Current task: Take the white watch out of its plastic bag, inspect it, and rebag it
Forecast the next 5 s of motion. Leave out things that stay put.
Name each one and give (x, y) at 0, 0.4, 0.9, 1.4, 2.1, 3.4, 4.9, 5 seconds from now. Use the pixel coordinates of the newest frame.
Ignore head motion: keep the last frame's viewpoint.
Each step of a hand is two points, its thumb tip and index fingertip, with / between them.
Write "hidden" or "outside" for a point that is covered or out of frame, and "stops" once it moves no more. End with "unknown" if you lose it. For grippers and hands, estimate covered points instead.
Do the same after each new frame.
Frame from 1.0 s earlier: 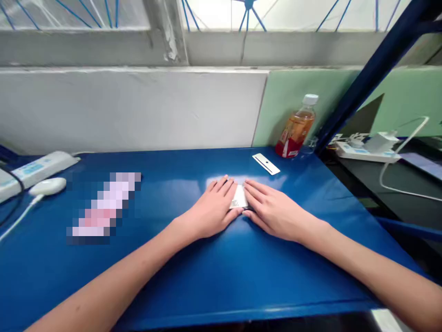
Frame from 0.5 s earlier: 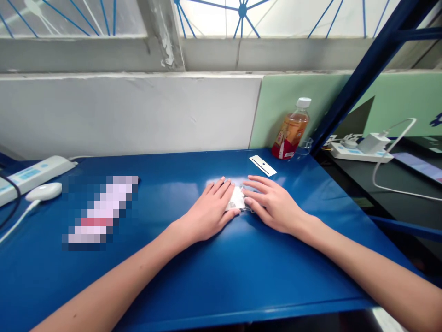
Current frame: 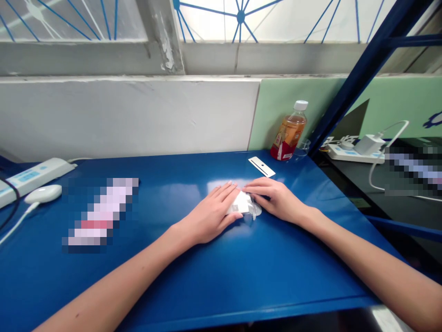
clear plastic bag with white card and round tag: (241, 202) (238, 194) (253, 196) (248, 212) (245, 211) (245, 209) (242, 203) (243, 201)
white wristwatch: hidden hidden (256, 190) (246, 205) (244, 204) (245, 202) (244, 198) (246, 199)
left hand: (242, 216)/(245, 191) (236, 205)/(237, 179) (226, 195)/(233, 173) (249, 238)/(246, 189) (248, 236)/(242, 189) (247, 229)/(238, 187) (234, 211)/(233, 185) (230, 205)/(231, 187)
right hand: (253, 195)/(241, 192) (258, 192)/(250, 190) (263, 171)/(262, 181) (252, 188)/(248, 187) (250, 225)/(241, 187) (254, 230)/(246, 187) (256, 205)/(252, 187) (257, 206)/(253, 186)

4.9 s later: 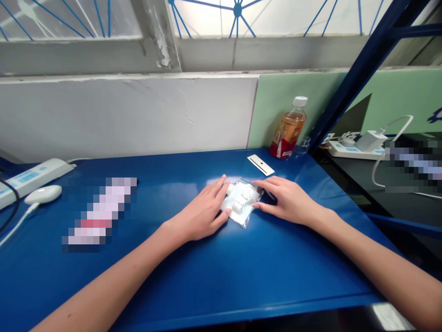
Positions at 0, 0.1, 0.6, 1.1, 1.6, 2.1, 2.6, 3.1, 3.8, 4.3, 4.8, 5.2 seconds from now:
left hand: (232, 210)/(231, 184) (228, 204)/(229, 185) (234, 217)/(229, 186) (233, 218)/(229, 186) (234, 217)/(229, 186) (232, 216)/(232, 192) (231, 209)/(234, 193) (234, 209)/(238, 185) (234, 225)/(230, 187) unknown
right hand: (255, 204)/(250, 185) (255, 204)/(252, 185) (260, 212)/(249, 183) (259, 215)/(248, 184) (259, 213)/(248, 183) (258, 214)/(251, 182) (260, 210)/(248, 195) (260, 186)/(255, 186) (258, 219)/(249, 186) (259, 222)/(250, 185) (256, 220)/(247, 186) (250, 213)/(247, 185)

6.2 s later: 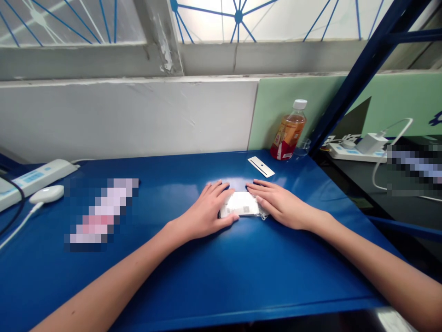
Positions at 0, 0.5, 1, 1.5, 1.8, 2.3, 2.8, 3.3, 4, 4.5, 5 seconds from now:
clear plastic bag with white card and round tag: (241, 204) (237, 202) (237, 202) (238, 203) (238, 203) (237, 201) (236, 201) (237, 200) (242, 205) (219, 195) (219, 195)
white wristwatch: hidden hidden hidden hidden hidden (257, 194) (258, 198) (276, 187) (292, 186) (273, 184) (242, 184)
left hand: (237, 218)/(235, 192) (231, 217)/(232, 190) (238, 217)/(234, 190) (238, 217)/(235, 191) (239, 218)/(235, 189) (237, 215)/(236, 189) (239, 216)/(235, 190) (239, 215)/(235, 190) (241, 215)/(236, 191) (256, 209)/(260, 201) (249, 190)/(262, 204)
right hand: (256, 200)/(243, 192) (262, 199)/(250, 189) (258, 202)/(250, 196) (255, 206)/(247, 198) (254, 208)/(247, 196) (265, 201)/(257, 195) (254, 209)/(246, 194) (275, 193)/(269, 186) (295, 158)/(286, 172) (281, 172)/(268, 170) (235, 158)/(221, 160)

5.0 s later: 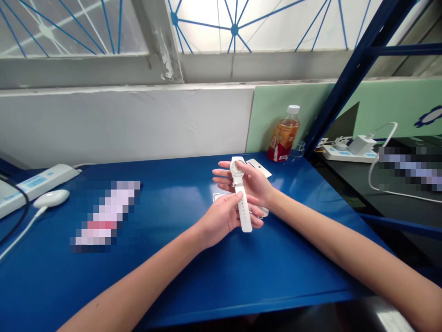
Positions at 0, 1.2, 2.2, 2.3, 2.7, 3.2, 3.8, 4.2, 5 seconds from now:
right hand: (233, 161)/(220, 163) (237, 157)/(218, 161) (253, 145)/(223, 163) (251, 146)/(223, 164) (246, 151)/(221, 166) (248, 151)/(221, 167) (240, 159)/(224, 164) (238, 160)/(230, 163) (241, 171)/(224, 164)

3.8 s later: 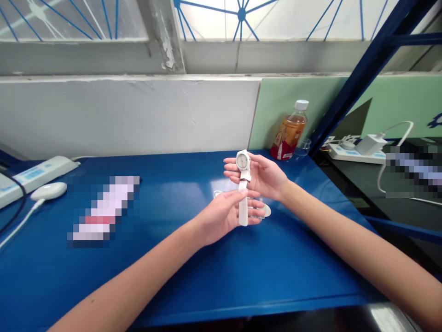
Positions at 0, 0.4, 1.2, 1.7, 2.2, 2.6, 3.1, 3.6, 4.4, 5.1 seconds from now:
left hand: (249, 191)/(260, 197) (248, 192)/(267, 201) (255, 196)/(264, 200) (257, 200)/(265, 197) (258, 203)/(267, 201) (258, 204)/(266, 202) (258, 204)/(266, 203) (256, 202)/(264, 202) (244, 183)/(251, 184) (255, 191)/(257, 199)
right hand: (244, 156)/(227, 160) (242, 157)/(233, 159) (245, 168)/(227, 160) (248, 150)/(224, 163) (249, 149)/(223, 165) (252, 146)/(222, 165) (252, 145)/(222, 165) (248, 151)/(223, 164) (243, 154)/(235, 162) (256, 145)/(223, 165)

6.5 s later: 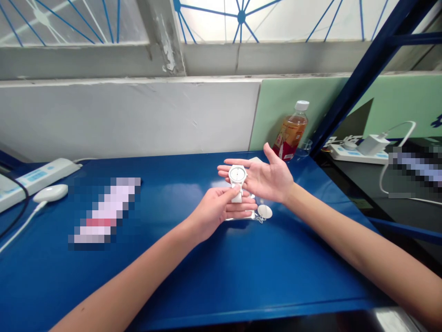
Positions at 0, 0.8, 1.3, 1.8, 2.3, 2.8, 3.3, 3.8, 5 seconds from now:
clear plastic bag with white card and round tag: (244, 216) (244, 216) (244, 216) (244, 216) (239, 202) (230, 199) stops
white wristwatch: (237, 179) (239, 181) (226, 170) (250, 193) (264, 187) (250, 195) (245, 198) (246, 195) hidden
left hand: (244, 185)/(251, 196) (241, 188)/(253, 192) (229, 180)/(232, 178) (246, 204)/(248, 187) (244, 220)/(241, 193) (236, 209)/(233, 188) (234, 212)/(234, 188) (236, 212)/(234, 189) (233, 211)/(231, 189)
right hand: (260, 143)/(227, 162) (264, 141)/(229, 161) (247, 155)/(237, 157) (255, 188)/(253, 187) (272, 180)/(267, 180) (254, 196)/(255, 194) (254, 206)/(244, 204) (258, 198)/(249, 197) (252, 214)/(242, 181)

